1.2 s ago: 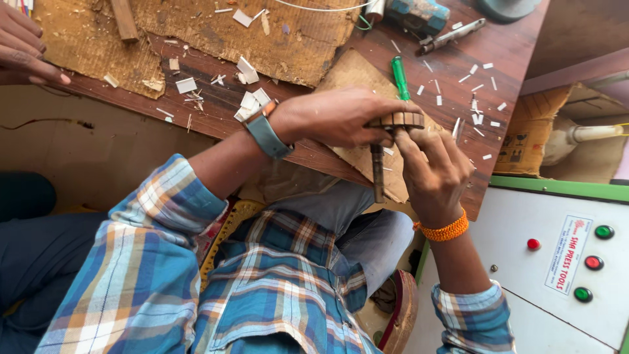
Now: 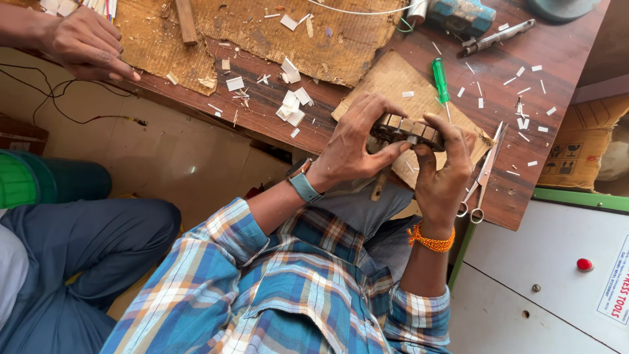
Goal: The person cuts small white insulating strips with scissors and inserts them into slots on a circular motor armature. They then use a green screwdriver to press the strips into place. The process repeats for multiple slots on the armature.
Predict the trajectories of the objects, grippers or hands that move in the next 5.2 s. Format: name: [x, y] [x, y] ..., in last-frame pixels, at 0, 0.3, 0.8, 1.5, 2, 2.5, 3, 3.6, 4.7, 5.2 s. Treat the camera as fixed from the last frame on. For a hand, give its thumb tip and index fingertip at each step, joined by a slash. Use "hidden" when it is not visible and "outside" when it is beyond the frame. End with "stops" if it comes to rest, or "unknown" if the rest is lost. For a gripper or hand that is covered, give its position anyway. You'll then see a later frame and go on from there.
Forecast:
circular motor armature with shaft: [408, 131] [412, 135] [414, 156] [409, 154] [409, 134] [408, 145] [405, 153] [414, 151] [415, 111] [422, 119]
green-handled screwdriver: [442, 88] [442, 88] [442, 88] [442, 88] [442, 88] [442, 88] [442, 88] [442, 88] [522, 106] [501, 162]
left hand: [405, 145]/[399, 115] [409, 145]/[404, 117] [406, 173]/[411, 138] [401, 171]/[402, 145] [410, 146]/[408, 112] [403, 157]/[401, 133] [385, 168]/[406, 141] [392, 158]/[409, 129] [407, 140]/[417, 106] [412, 142]/[438, 123]
right hand: [410, 140]/[428, 118] [412, 143]/[428, 125] [416, 164]/[435, 148] [416, 164]/[431, 143] [419, 146]/[445, 122] [415, 153]/[436, 130] [415, 158]/[429, 153] [422, 157]/[437, 150] [507, 103]/[514, 91] [506, 161]/[514, 154]

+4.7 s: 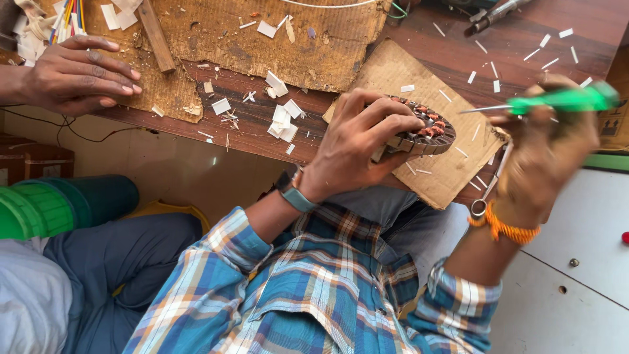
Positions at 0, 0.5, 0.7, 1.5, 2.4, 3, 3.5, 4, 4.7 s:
circular motor armature with shaft: [417, 126] [427, 130] [427, 132] [421, 125] [422, 119] [417, 119] [421, 125] [425, 140] [423, 135]
green-handled screwdriver: [545, 102] [523, 159] [534, 165] [559, 196] [489, 162] [501, 140] [545, 203] [521, 176] [500, 161]
left hand: [412, 156]/[418, 123] [418, 154]/[444, 136] [418, 156]/[448, 136] [405, 150]/[428, 116] [403, 154]/[425, 121] [406, 150]/[437, 120] [418, 154]/[432, 122] [415, 154]/[427, 123] [428, 149]/[450, 121]
right hand: [526, 103]/[535, 85] [529, 161]/[539, 148] [547, 169]/[553, 157] [563, 205]/[589, 181] [466, 150]/[512, 146] [471, 135]/[498, 124] [526, 203]/[542, 190] [508, 175]/[590, 144] [488, 161]/[579, 144]

